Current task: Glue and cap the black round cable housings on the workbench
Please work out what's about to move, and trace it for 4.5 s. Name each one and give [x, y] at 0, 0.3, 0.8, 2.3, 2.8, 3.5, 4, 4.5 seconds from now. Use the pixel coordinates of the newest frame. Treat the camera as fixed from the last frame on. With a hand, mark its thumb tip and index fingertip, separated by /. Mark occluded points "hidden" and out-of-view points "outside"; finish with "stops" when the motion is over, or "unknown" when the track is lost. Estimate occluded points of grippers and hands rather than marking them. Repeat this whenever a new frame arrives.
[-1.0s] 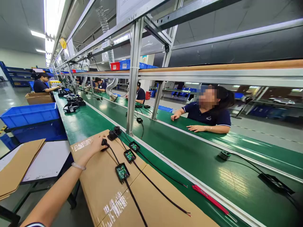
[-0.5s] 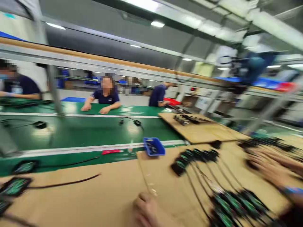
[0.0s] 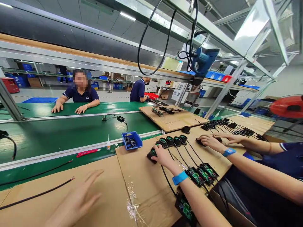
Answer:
black round housing with cable and circuit box: [153, 154] [127, 171] [104, 185] [95, 197] [94, 199] stops
small white glue bottle: [108, 145] [108, 145] [108, 145] [138, 179] [137, 173] [128, 184] [126, 187] [127, 191]
left hand: [97, 191]/[101, 171] [131, 165]/[126, 159] [107, 168]/[109, 176] [99, 200]/[96, 182] [99, 201]/[97, 181] [97, 203]/[97, 182] stops
right hand: [149, 154]/[150, 150] [134, 182]/[128, 163] [159, 188]/[156, 172] [126, 172]/[126, 172] [119, 166]/[120, 168] [105, 176]/[106, 174] [104, 177]/[105, 174] [103, 180]/[105, 179]

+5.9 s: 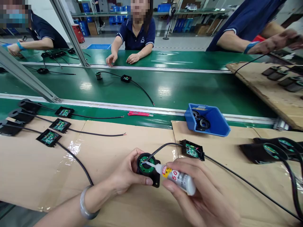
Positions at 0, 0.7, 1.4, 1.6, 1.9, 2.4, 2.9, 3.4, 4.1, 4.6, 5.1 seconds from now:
black round housing with cable and circuit box: [148, 168] [148, 169] [148, 167] [143, 162] [143, 158] [142, 159] [145, 159] [145, 159] [148, 160] [147, 158] [148, 157]
small white glue bottle: [176, 177] [174, 177] [202, 173] [214, 140] [172, 115] [165, 114] stops
left hand: [155, 188]/[147, 160] [155, 190]/[147, 163] [155, 187]/[147, 158] [153, 175]/[148, 153] [148, 168]/[145, 152] [146, 167]/[147, 150] [147, 167]/[151, 151] [150, 170]/[148, 146] [153, 161]/[155, 147] [151, 163]/[152, 159] [151, 165]/[152, 159]
right hand: [166, 177]/[167, 167] [166, 175]/[165, 168] [190, 169]/[191, 163] [201, 142]/[207, 133] [165, 115]/[168, 113] [160, 122]/[160, 119] [166, 156]/[167, 159] [192, 109]/[196, 106] [164, 162]/[162, 152] [167, 158]/[163, 160] [168, 158]/[163, 159]

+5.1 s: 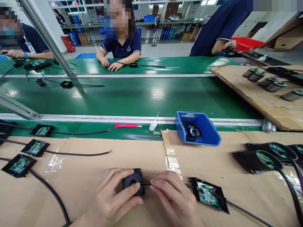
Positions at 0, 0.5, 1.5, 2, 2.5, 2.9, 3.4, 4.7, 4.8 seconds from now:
black round housing with cable and circuit box: [134, 183] [134, 183] [133, 185] [134, 183] [136, 181] [134, 183] [135, 189] [134, 202] [134, 201]
black round plastic cap: [133, 183] [133, 183] [133, 181] [134, 179] [135, 176] [133, 178] [134, 184] [131, 195] [132, 195]
left hand: [137, 195]/[138, 186] [137, 187]/[138, 186] [139, 170]/[144, 173] [136, 173]/[137, 178] [142, 171]/[140, 175] [140, 171]/[136, 176] [138, 179]/[142, 178] [137, 184]/[139, 193] [138, 185]/[136, 195]
right hand: [156, 183]/[150, 185] [157, 182]/[150, 184] [154, 199]/[139, 189] [142, 197]/[139, 188] [143, 192]/[140, 186] [147, 197]/[139, 194] [143, 202]/[141, 184] [142, 203]/[138, 179] [143, 202]/[138, 179]

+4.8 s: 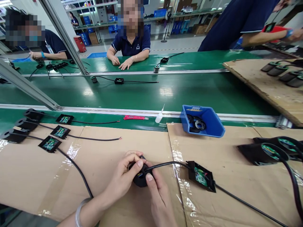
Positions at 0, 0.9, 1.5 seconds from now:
black round housing with cable and circuit box: [140, 173] [141, 168] [140, 155]
black round plastic cap: [138, 168] [140, 162] [140, 152]
left hand: [144, 160]/[142, 169] [151, 156]/[143, 161] [151, 147]/[143, 151]
right hand: [147, 175]/[144, 159] [150, 168]/[144, 158] [148, 172]/[141, 160]

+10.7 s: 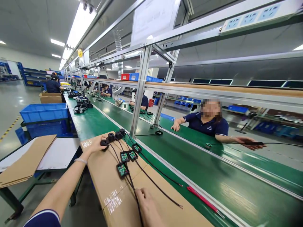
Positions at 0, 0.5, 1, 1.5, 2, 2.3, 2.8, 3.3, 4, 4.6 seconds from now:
small white glue bottle: [248, 225] [248, 225] [248, 225] [248, 225] [248, 225] [248, 225] [251, 226] outside outside outside
right hand: [146, 203]/[135, 195] outside unknown

